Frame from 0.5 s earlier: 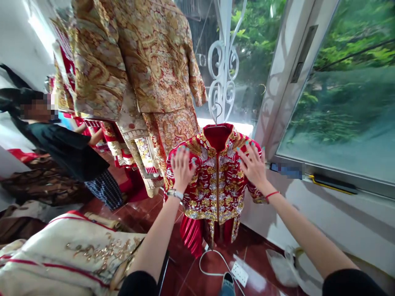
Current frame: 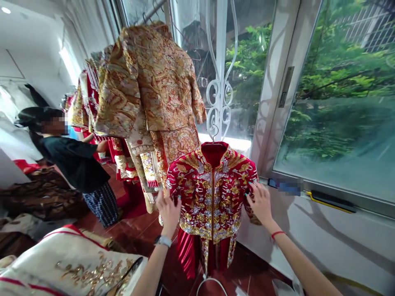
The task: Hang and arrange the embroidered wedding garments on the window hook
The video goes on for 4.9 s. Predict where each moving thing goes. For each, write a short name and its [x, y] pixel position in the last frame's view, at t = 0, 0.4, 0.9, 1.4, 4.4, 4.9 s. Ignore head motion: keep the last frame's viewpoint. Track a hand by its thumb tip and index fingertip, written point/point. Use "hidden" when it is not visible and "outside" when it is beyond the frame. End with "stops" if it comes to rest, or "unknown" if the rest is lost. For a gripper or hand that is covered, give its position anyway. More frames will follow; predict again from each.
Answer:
wooden hanger with black arms: [127, 278] [127, 278] [127, 278] [127, 278] outside outside
left hand: [178, 193]/[169, 182] [165, 199]/[167, 193] [187, 235]/[183, 233] unknown
right hand: [246, 191]/[248, 179] [255, 177]/[251, 176] [247, 223]/[246, 229] [236, 230]/[233, 232] unknown

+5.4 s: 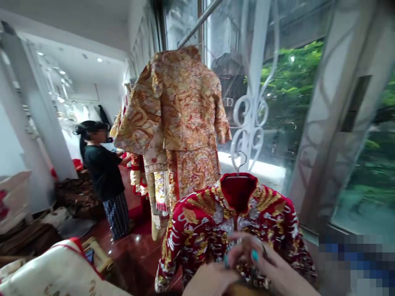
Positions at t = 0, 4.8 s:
wooden hanger with black arms: [241, 289] [241, 189]

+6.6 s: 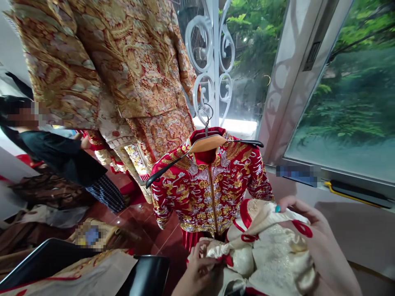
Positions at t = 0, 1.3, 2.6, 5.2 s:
cream skirt with red trim: [262, 251] [201, 213] [209, 213] [198, 215]
left hand: [208, 270]/[215, 261] [142, 172]/[151, 167] [150, 161]/[159, 158] [128, 163]/[137, 167]
right hand: [274, 227]/[283, 213] [236, 159]/[225, 142] [236, 158]/[224, 148] [237, 155]/[225, 143]

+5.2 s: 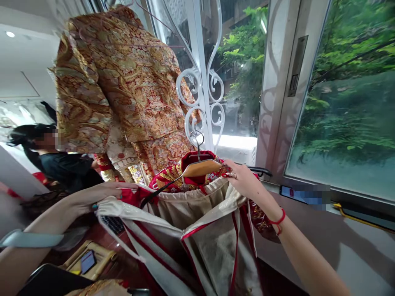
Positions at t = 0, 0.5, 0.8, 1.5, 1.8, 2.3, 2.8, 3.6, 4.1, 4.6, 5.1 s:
cream skirt with red trim: [191, 243] [200, 251] [201, 242] [202, 260] [212, 249] [223, 236] [221, 235] [211, 239] [217, 238] [216, 237] [215, 228]
left hand: [129, 186]/[137, 189] [165, 187]/[174, 181] [166, 185]/[173, 181] [173, 189]/[175, 184] [174, 188]/[177, 185] [172, 188]/[176, 186] [170, 188]/[175, 182] [191, 174]/[192, 168] [189, 176]/[191, 171] [188, 174]/[188, 168] [188, 175]/[187, 173]
right hand: [231, 177]/[220, 165] [226, 181]/[217, 167] [228, 179]/[221, 164] [230, 178]/[224, 160] [265, 189]/[275, 161] [278, 165]/[273, 138] [281, 157]/[274, 128] [271, 159]/[262, 141] [262, 137]/[250, 112] [247, 179]/[242, 161] [275, 168]/[271, 168]

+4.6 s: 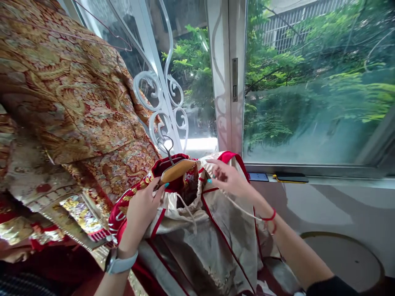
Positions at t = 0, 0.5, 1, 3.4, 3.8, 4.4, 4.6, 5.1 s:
wooden hanger with black arms: [177, 171] [176, 171] [179, 171] [175, 175] [174, 178] [170, 177] stops
cream skirt with red trim: [204, 238] [200, 232] [213, 226] [194, 245] [191, 239] [194, 245] [191, 245] [190, 238]
left hand: [161, 186]/[159, 180] [160, 187]/[159, 186] [162, 188]/[161, 193] [108, 237]/[119, 232] [93, 229]/[98, 233] [130, 231]/[126, 217] [126, 247]/[117, 233] [174, 245]/[168, 244]
right hand: [219, 174]/[212, 159] [237, 160]/[234, 161] [262, 139]/[250, 140] [210, 172]/[204, 166] [212, 173]/[204, 169] [210, 173]/[201, 169] [223, 166]/[215, 165] [192, 244]/[190, 248]

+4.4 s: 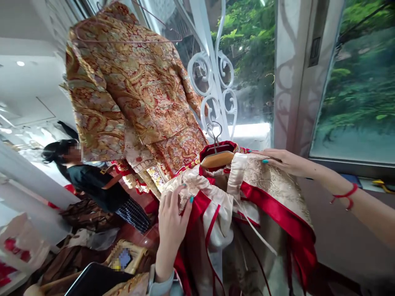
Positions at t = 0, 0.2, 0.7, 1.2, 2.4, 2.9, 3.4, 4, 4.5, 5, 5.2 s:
cream skirt with red trim: [241, 226] [239, 226] [235, 218] [238, 220] [237, 221] [236, 219] [240, 221] [241, 223] [240, 220] [237, 224] [236, 224]
left hand: [187, 197]/[184, 186] [185, 208]/[179, 196] [221, 219]/[215, 216] [263, 271]/[248, 250] unknown
right hand: [263, 160]/[251, 154] [283, 153]/[270, 151] [236, 223]/[234, 226] [270, 256]/[264, 254] [251, 254]/[240, 258] [310, 272]/[308, 286] [265, 253]/[257, 225] [320, 228]/[314, 227] [260, 240]/[262, 237] [271, 249]/[267, 248] [271, 251]/[269, 252]

